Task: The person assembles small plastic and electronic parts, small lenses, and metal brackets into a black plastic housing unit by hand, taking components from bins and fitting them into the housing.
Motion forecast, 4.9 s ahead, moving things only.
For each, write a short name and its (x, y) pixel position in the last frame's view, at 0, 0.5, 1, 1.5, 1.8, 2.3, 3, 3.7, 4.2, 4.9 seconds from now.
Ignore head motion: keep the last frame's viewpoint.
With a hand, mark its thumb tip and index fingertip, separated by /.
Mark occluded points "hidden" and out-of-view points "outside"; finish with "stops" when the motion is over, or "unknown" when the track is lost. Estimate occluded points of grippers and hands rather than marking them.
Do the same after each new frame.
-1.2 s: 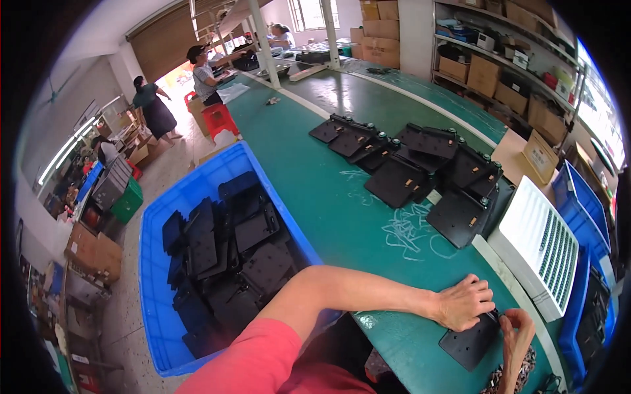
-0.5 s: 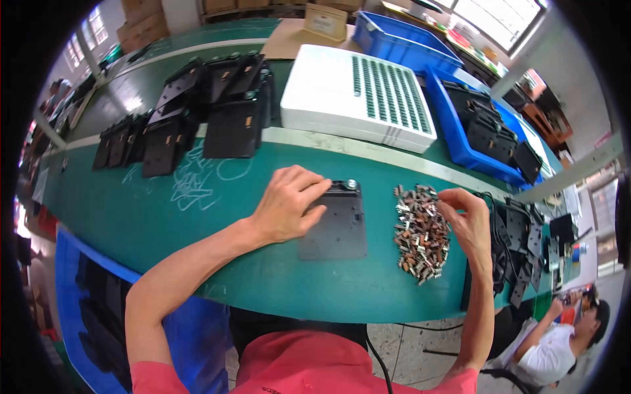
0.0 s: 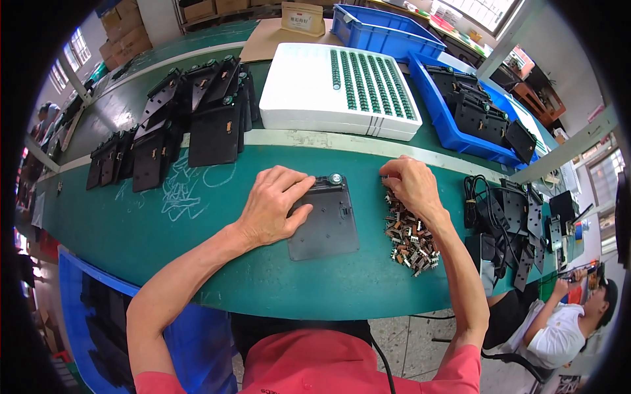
small copper-colored metal bracket: hidden (384, 180) (349, 209) stops
left hand: (303, 209)/(310, 181) (305, 207)/(312, 180) (308, 215)/(310, 185) (311, 218)/(311, 190) (311, 218)/(311, 190) (311, 217)/(311, 189) (312, 217)/(312, 188) (312, 217)/(312, 189) (312, 216)/(311, 188) (302, 222)/(309, 187)
right hand: (388, 182)/(385, 173) (389, 186)/(388, 179) (356, 218)/(356, 211) (352, 219)/(355, 214) (353, 215)/(356, 214) (353, 212)/(357, 214) (356, 219)/(357, 208) (359, 213)/(354, 202) (358, 214)/(353, 206) (357, 214)/(353, 208)

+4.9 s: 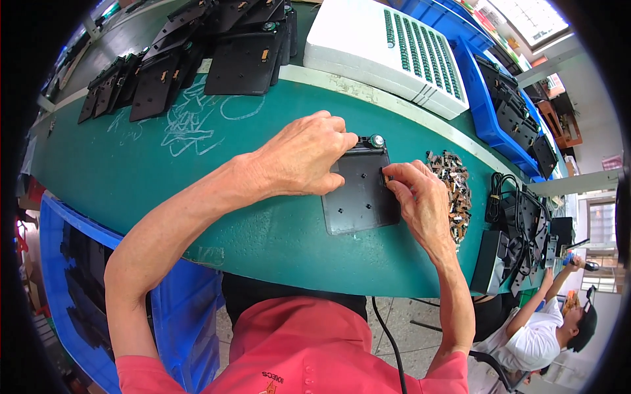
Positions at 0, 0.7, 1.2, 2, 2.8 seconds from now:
right hand: (393, 182)/(389, 174) (390, 184)/(386, 175) (391, 190)/(390, 177) (393, 191)/(390, 175) (389, 211)/(391, 181)

